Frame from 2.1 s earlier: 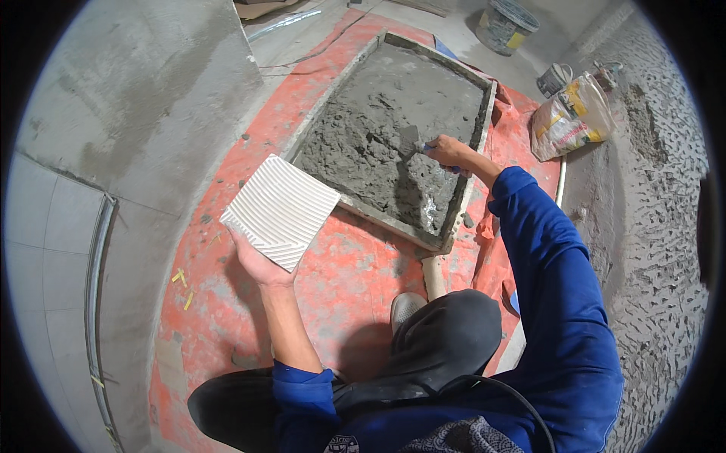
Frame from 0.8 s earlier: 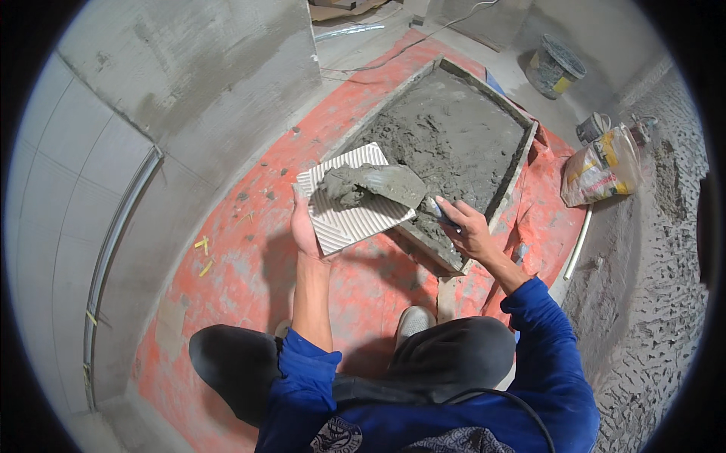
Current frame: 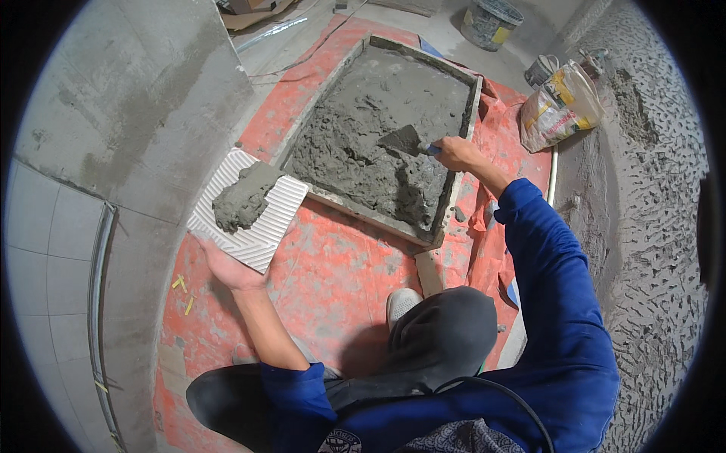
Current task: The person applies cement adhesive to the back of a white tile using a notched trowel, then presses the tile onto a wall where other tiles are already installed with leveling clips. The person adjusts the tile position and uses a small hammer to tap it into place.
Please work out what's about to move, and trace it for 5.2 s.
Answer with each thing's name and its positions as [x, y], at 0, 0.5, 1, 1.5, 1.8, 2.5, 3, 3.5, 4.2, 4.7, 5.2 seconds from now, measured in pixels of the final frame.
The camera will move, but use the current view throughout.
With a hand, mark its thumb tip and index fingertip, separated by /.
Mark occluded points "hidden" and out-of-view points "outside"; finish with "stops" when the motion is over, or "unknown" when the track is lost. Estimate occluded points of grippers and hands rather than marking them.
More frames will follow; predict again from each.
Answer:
white square tile with ribbed back: [247, 210] [247, 212] [250, 212] [249, 213] [258, 211] [287, 198] [258, 201] [240, 206] [238, 213] [241, 213] [253, 206]
blue-handled trowel: [421, 147] [381, 172] [381, 135] [386, 169] [397, 180] [384, 193] [407, 218] [380, 154] [349, 161] [371, 180] [388, 171]
left hand: [193, 223]/[233, 183] [192, 228]/[234, 185] [195, 224]/[238, 184] [196, 227]/[240, 185] [209, 223]/[248, 186] [231, 212]/[259, 179] [207, 220]/[233, 182] [189, 231]/[211, 191] [187, 235]/[210, 191] [189, 232]/[215, 194] [202, 229]/[230, 187]
right hand: [438, 158]/[434, 149] [384, 175]/[391, 182] [406, 145]/[392, 132] [394, 177]/[393, 177] [407, 187]/[402, 178] [407, 221]/[398, 187] [427, 245]/[415, 221] [410, 168]/[394, 153] [372, 161]/[372, 162] [385, 187]/[389, 188] [409, 201]/[398, 175]

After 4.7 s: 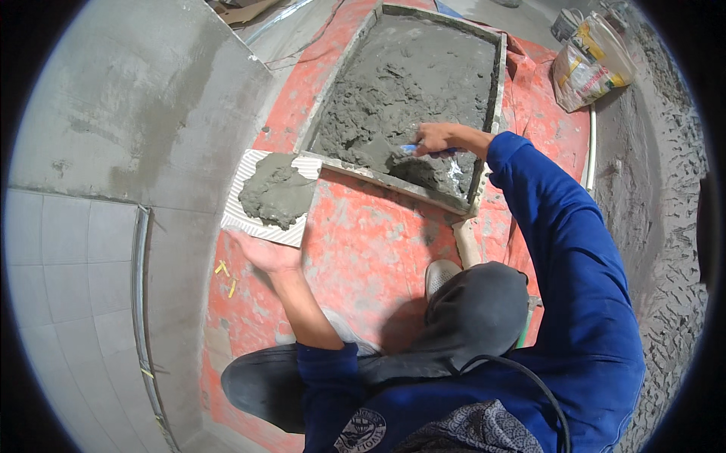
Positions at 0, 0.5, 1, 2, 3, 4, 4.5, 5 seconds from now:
white square tile with ribbed back: [272, 197] [283, 189] [279, 184] [284, 176] [285, 170] [290, 176] [285, 172] [293, 173]
blue-handled trowel: [403, 149] [414, 141] [366, 183] [386, 142] [356, 154] [350, 215] [354, 204] [367, 176]
left hand: [223, 223]/[245, 182] [236, 218]/[259, 174] [237, 216]/[258, 166] [238, 200]/[273, 147] [243, 201]/[277, 148] [255, 203]/[285, 161] [252, 200]/[280, 158] [254, 193]/[284, 151]
right hand: [417, 156]/[422, 156] [438, 171]/[426, 144] [394, 213]/[380, 185] [486, 133]/[412, 131] [420, 144]/[392, 125] [392, 212]/[382, 203] [407, 210]/[376, 185] [448, 190]/[396, 159]

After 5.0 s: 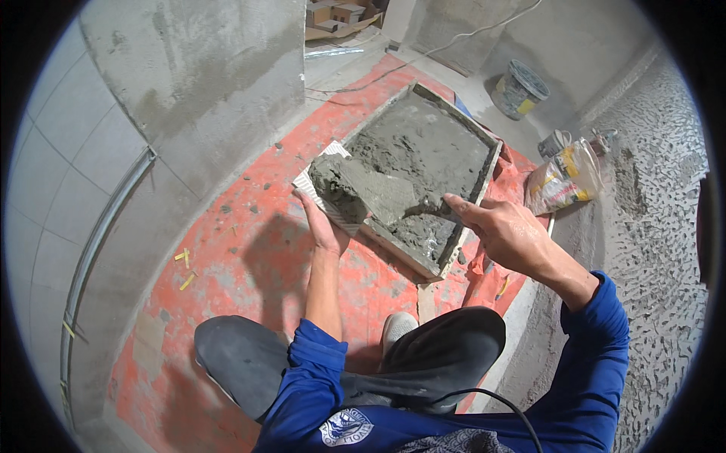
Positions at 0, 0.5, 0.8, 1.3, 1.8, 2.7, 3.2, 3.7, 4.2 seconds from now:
white square tile with ribbed back: [336, 187] [343, 187] [345, 188] [353, 191] [338, 193] [299, 210] [302, 209] [299, 210] [305, 211]
blue-handled trowel: [424, 205] [407, 218] [409, 217] [474, 196] [475, 169] [416, 187] [403, 170] [390, 181] [418, 190]
left hand: [295, 189]/[332, 167] [302, 189]/[338, 170] [300, 190]/[338, 170] [303, 191]/[334, 171] [286, 193]/[318, 172] [245, 212]/[277, 186] [252, 211]/[281, 185] [250, 212]/[279, 185] [256, 209]/[287, 186]
right hand: [478, 228]/[450, 200] [451, 232]/[430, 211] [456, 228]/[437, 208] [512, 216]/[500, 190] [500, 195]/[496, 175] [433, 190]/[432, 190] [424, 180]/[418, 172] [412, 187]/[412, 186] [433, 205]/[427, 195]

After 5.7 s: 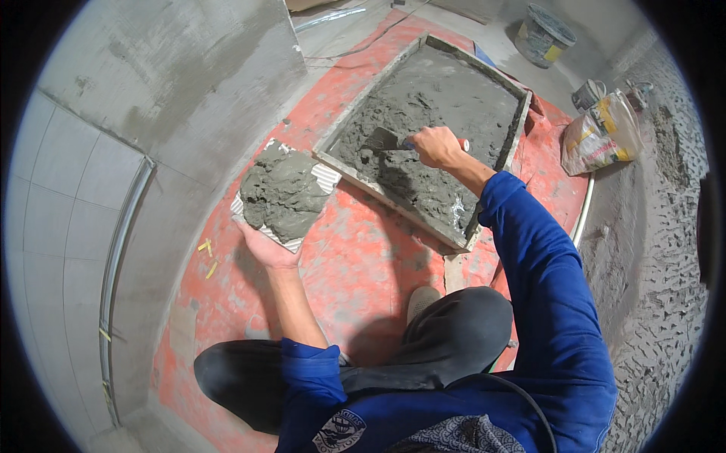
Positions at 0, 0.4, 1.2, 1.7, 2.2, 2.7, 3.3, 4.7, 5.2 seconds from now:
white square tile with ribbed back: [285, 195] [283, 197] [326, 183] [300, 171] [283, 165] [292, 162] [294, 161] hidden [292, 160]
blue-handled trowel: [399, 144] [412, 158] [426, 175] [474, 154] [390, 188] [361, 188] [383, 187] [374, 198] [373, 190]
left hand: [233, 210]/[262, 173] [231, 215]/[259, 178] [278, 191]/[305, 163] [247, 189]/[278, 150] [235, 194]/[266, 145] [249, 192]/[281, 150] [249, 191]/[280, 143] unknown
right hand: [426, 150]/[423, 147] [427, 161]/[424, 156] [448, 200]/[442, 171] [492, 184]/[486, 157] [435, 198]/[420, 186] [396, 199]/[385, 190] [434, 205]/[417, 187] [402, 210]/[396, 202] [399, 201]/[395, 193]

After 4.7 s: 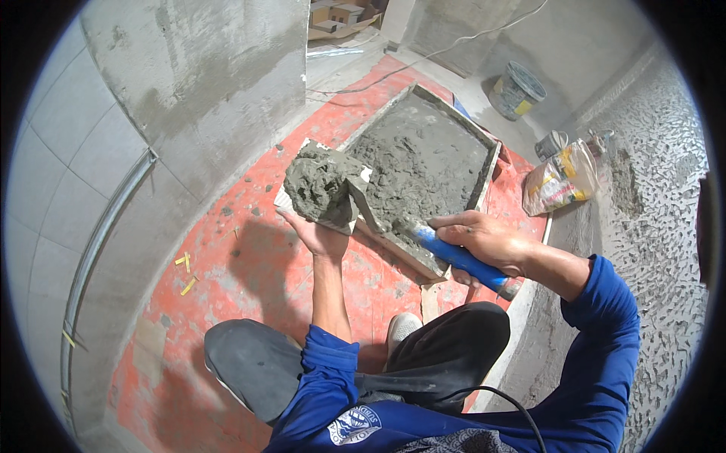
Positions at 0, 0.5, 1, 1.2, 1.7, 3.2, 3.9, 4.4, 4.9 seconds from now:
white square tile with ribbed back: hidden [320, 185] [321, 183] [322, 185] [330, 187] [305, 185] [224, 18] hidden hidden
blue-handled trowel: [405, 225] [408, 218] [394, 216] [412, 197] [437, 149] [431, 235] [455, 226] stops
right hand: [440, 233]/[425, 229] [441, 226]/[426, 222] [432, 228]/[412, 209] [458, 221]/[429, 194] [487, 168]/[456, 145] [439, 253]/[442, 246] [409, 2]/outside unknown

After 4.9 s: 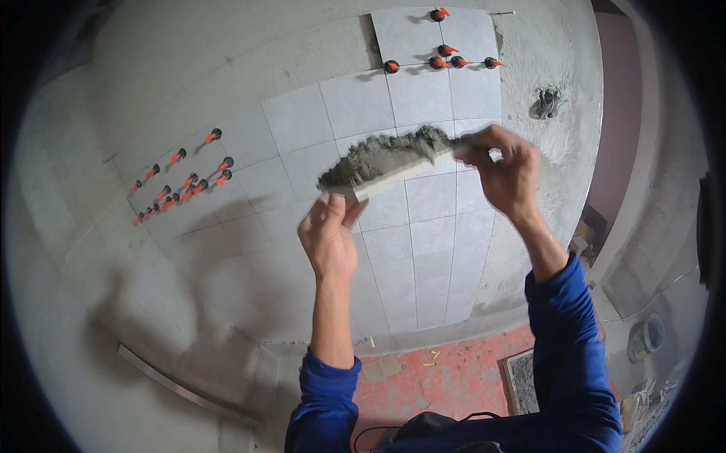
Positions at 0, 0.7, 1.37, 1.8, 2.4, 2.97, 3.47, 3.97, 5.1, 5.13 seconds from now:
white square tile with ribbed back: [391, 168] [312, 52] [335, 57] [336, 59] [335, 58] [333, 61] [328, 63] stops
left hand: [334, 187]/[338, 180] [292, 84]/[284, 93] [316, 82]/[307, 92] [320, 85]/[306, 96] [360, 85]/[342, 50] [360, 83]/[350, 48] [351, 85]/[344, 49] [350, 83]/[342, 49] [341, 90]/[339, 50] [341, 90]/[339, 50]
right hand: [455, 146]/[460, 141] [351, 11]/[357, 7] [359, 26]/[362, 26] [359, 25]/[359, 27] [358, 28]/[359, 28] [425, 60]/[425, 53] [550, 257]/[547, 253] [531, 294]/[527, 294] [507, 404]/[510, 406] [507, 408]/[510, 410]

